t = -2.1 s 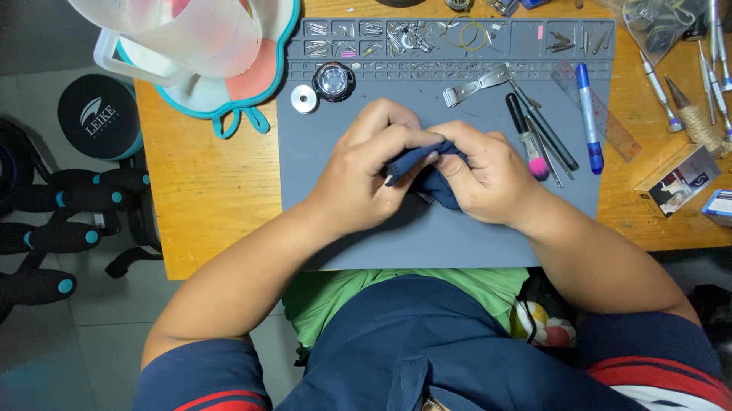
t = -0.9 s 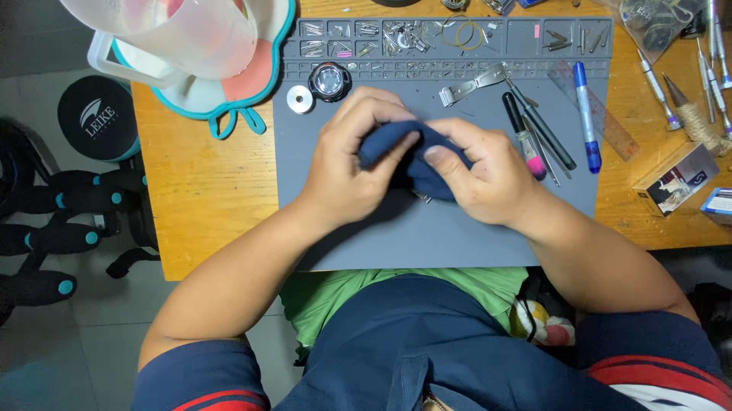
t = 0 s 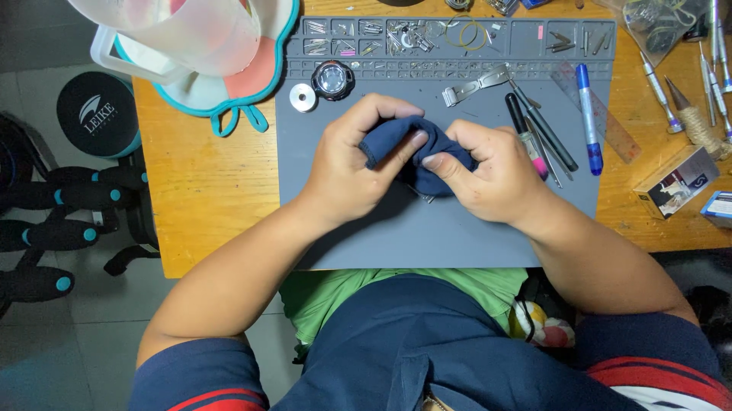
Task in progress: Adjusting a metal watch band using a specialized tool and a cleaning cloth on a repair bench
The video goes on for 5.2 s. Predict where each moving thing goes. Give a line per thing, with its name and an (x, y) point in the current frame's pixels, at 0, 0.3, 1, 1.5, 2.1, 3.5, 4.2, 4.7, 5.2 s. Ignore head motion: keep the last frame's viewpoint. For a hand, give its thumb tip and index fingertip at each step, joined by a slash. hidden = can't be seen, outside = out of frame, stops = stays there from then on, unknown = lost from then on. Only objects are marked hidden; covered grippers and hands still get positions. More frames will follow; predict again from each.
navy blue cleaning cloth: (416, 154) (417, 168) (427, 167) (428, 160) (426, 155) (439, 172) (445, 176) (430, 160) (420, 157)
left hand: (420, 132)/(418, 114) (425, 141)/(421, 133) (425, 140)/(439, 123) (428, 142)/(432, 125) (416, 143)/(432, 124) (410, 167)/(430, 137) (425, 174)/(442, 139) (427, 143)/(426, 132) (423, 141)/(429, 131)
right hand: (430, 150)/(442, 162) (429, 153)/(430, 165) (439, 136)/(425, 139) (434, 154)/(432, 149) (432, 149)/(429, 146) (444, 146)/(430, 151) (448, 146)/(449, 174) (446, 148)/(428, 125) (439, 145)/(428, 160)

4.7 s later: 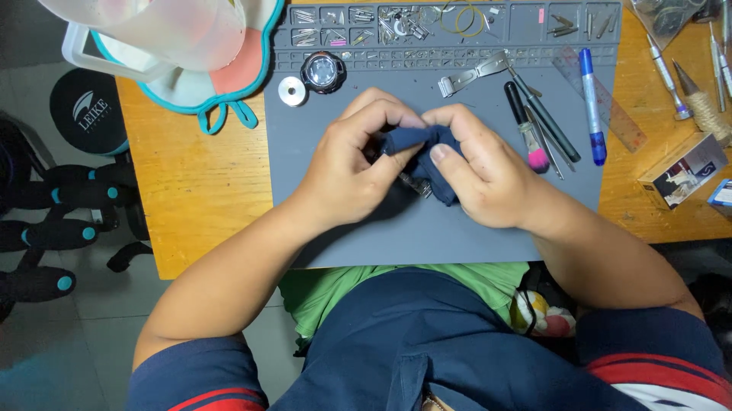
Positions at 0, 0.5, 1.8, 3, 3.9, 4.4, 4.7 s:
navy blue cleaning cloth: (426, 156) (416, 152) (429, 173) (423, 165) (413, 166) (410, 157) (418, 139)
left hand: (422, 139)/(421, 127) (418, 136)/(424, 127) (425, 144)/(443, 138) (425, 148)/(432, 128) (414, 129)/(399, 136) (414, 127)/(406, 139) (424, 139)/(424, 133)
right hand: (443, 143)/(423, 119) (435, 139)/(425, 155) (448, 137)/(426, 172) (440, 163)/(428, 146) (436, 158)/(454, 180) (429, 147)/(438, 140) (446, 125)/(451, 130)

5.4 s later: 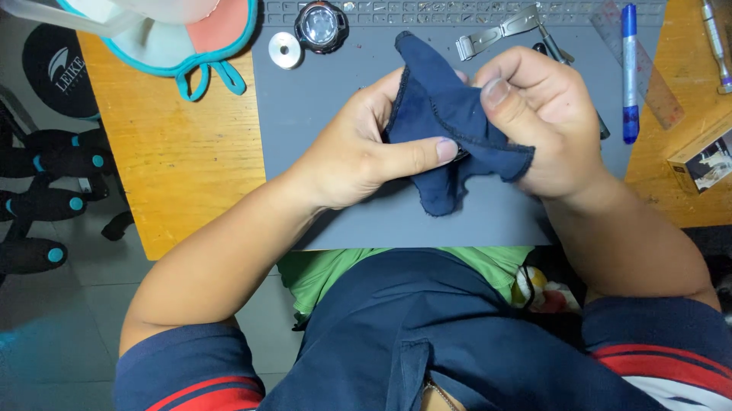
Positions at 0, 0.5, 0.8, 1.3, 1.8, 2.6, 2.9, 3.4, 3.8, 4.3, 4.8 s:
navy blue cleaning cloth: (444, 123) (441, 120) (422, 98) (428, 89) (375, 109) (257, 169) stops
steel link band section: hidden (449, 171) (437, 129) (435, 92) (492, 66) (523, 155) (618, 66) (508, 44) (494, 28) (507, 42) (505, 44)
steel watch with yellow stripe: hidden hidden hidden hidden (444, 185) (375, 118) (397, 102) (458, 84) (457, 69) (434, 82) (428, 82)
left hand: (453, 149)/(463, 84) (448, 147)/(461, 86) (436, 126)/(437, 62) (444, 135)/(437, 73) (339, 131)/(362, 92) (383, 129)/(343, 114) (391, 115)/(377, 106) (460, 90)/(462, 76) (455, 78)/(472, 70) (444, 80)/(453, 67) (446, 82)/(455, 61)
right hand: (490, 83)/(477, 98) (500, 64)/(482, 85) (454, 126)/(472, 90) (502, 123)/(500, 106) (500, 95)/(512, 81) (524, 136)/(524, 118) (589, 61)/(581, 44) (505, 43)/(513, 33) (505, 30)/(491, 27) (521, 57)/(498, 74) (459, 90)/(480, 71)

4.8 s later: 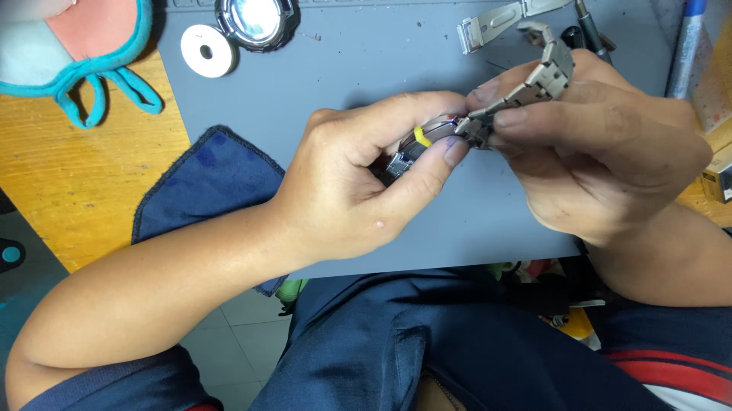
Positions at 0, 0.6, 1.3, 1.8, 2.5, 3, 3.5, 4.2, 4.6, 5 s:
steel link band section: (546, 78) (561, 89) (513, 84) (502, 49) (492, 53) (519, 102) (527, 107) (526, 108) (530, 109) (536, 105)
steel watch with yellow stripe: (428, 136) (425, 132) (421, 135) (447, 147) (437, 165) (467, 183) (472, 178) (473, 178) (472, 165) (480, 166)
thin metal pin: (497, 64) (497, 64) hidden hidden hidden (495, 150) (486, 153) (484, 152) (488, 152) (509, 157)
left hand: (455, 145)/(469, 109) (456, 139)/(472, 103) (463, 138)/(471, 135) (452, 113)/(467, 100) (434, 111)/(468, 95) (472, 160)/(487, 139) (483, 162)/(497, 145) (484, 160)/(495, 143) (485, 161)/(494, 143) (490, 164)/(503, 143)
right hand: (470, 134)/(503, 118) (511, 151)/(499, 123) (520, 121)/(545, 94) (527, 72)/(543, 60) (547, 116)/(551, 116) (503, 161)/(516, 170) (503, 154)/(520, 161) (502, 160)/(521, 155) (504, 161)/(526, 156) (533, 161)/(552, 171)

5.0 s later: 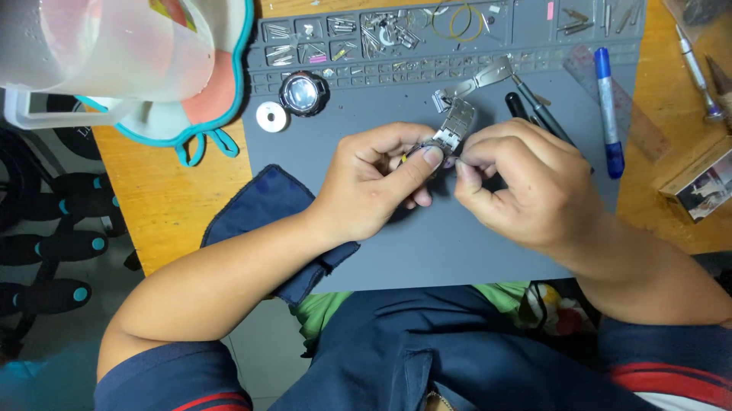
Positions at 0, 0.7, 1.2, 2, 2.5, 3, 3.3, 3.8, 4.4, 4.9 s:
steel link band section: (457, 121) (449, 116) (447, 114) (437, 124) (429, 128) (430, 119) (437, 116) (443, 112) (440, 113) (437, 118)
steel watch with yellow stripe: (424, 154) (421, 164) (423, 165) (423, 157) (411, 159) (410, 161) (416, 161) (422, 164) (421, 167) (417, 168)
thin metal pin: (454, 159) (448, 150) (448, 150) (446, 143) (437, 150) (437, 148) (442, 148) (447, 148) (441, 149) hidden
left hand: (435, 157)/(445, 147) (427, 150)/(437, 141) (425, 148)/(438, 136) (420, 143)/(442, 125) (411, 125)/(429, 148) (410, 133)/(428, 139) (413, 136)/(434, 133) (420, 142)/(432, 129) (420, 144)/(431, 131) (415, 144)/(430, 135)
right hand: (463, 156)/(474, 159) (464, 151)/(466, 159) (460, 149)/(486, 157) (462, 139)/(468, 153) (453, 147)/(455, 158) (446, 143)/(454, 150) (451, 143)/(461, 155) (465, 142)/(467, 153) (456, 141)/(455, 151) (457, 144)/(453, 124)

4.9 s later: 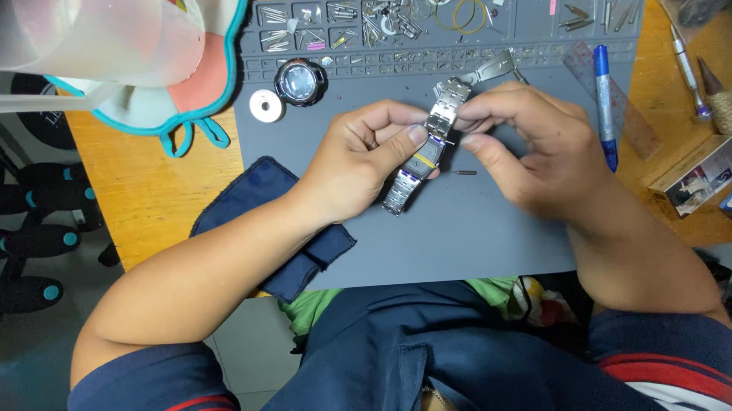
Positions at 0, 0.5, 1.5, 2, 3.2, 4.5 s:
steel link band section: (446, 108) (452, 137) (469, 162) (444, 151) (444, 143) (449, 112)
left hand: (423, 134)/(437, 126) (429, 149)/(441, 149) (423, 177)/(420, 170) (417, 155)/(417, 146) (422, 160)/(428, 139) (427, 128)/(439, 124)
right hand: (464, 136)/(462, 115) (451, 161)/(453, 119) (449, 177)/(453, 148) (447, 150)/(447, 141) (441, 163)/(445, 129) (440, 168)/(442, 136)

